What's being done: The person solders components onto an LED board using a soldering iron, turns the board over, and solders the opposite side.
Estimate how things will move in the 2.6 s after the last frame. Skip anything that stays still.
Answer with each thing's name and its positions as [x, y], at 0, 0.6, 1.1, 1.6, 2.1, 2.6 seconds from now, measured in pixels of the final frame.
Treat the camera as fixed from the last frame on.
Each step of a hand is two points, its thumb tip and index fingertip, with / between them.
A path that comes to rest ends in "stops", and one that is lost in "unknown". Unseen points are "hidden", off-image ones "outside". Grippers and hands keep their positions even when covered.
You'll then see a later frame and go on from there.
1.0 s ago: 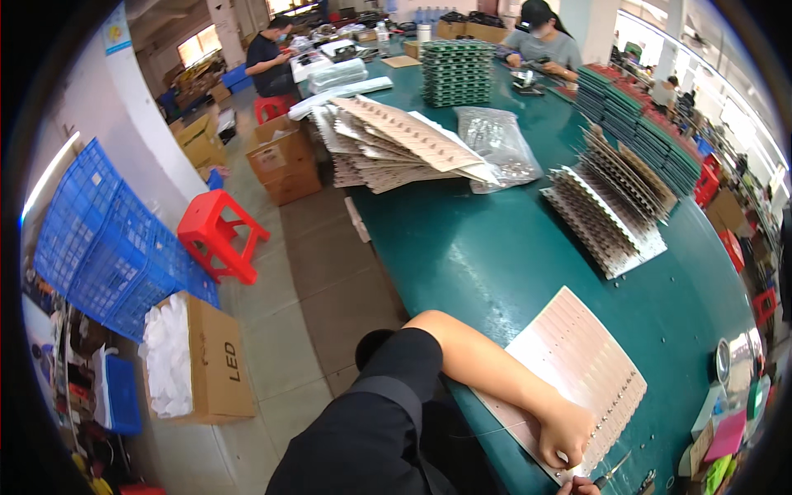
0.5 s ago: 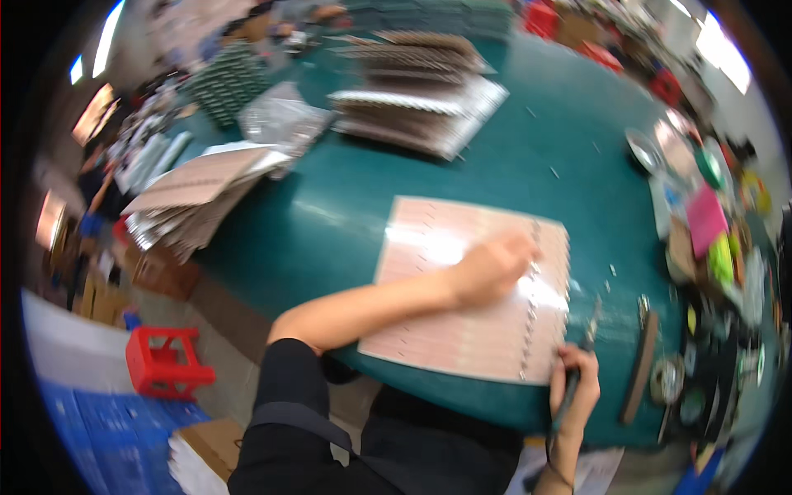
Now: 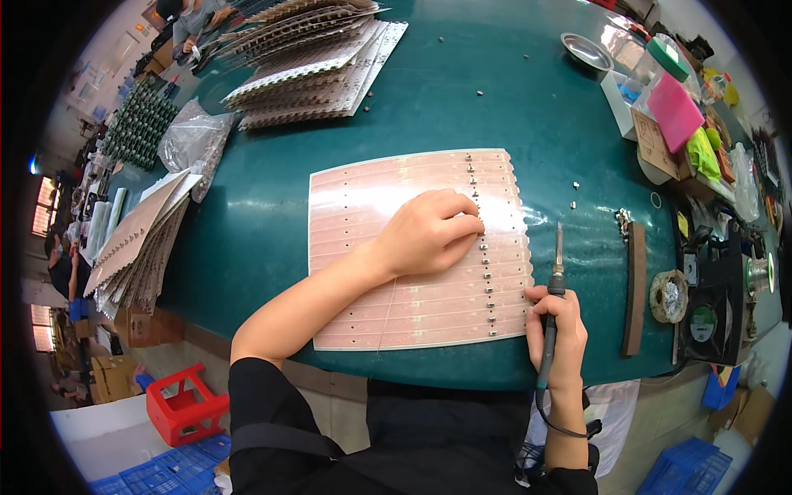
thin solder wire: [391, 302] [386, 303] [388, 311] [386, 316] [392, 279] [393, 265]
left hand: [470, 234]/[480, 229] [470, 242]/[477, 239] [477, 255]/[479, 250] [477, 255]/[475, 251] [471, 190]/[468, 186] [465, 180]/[461, 175]

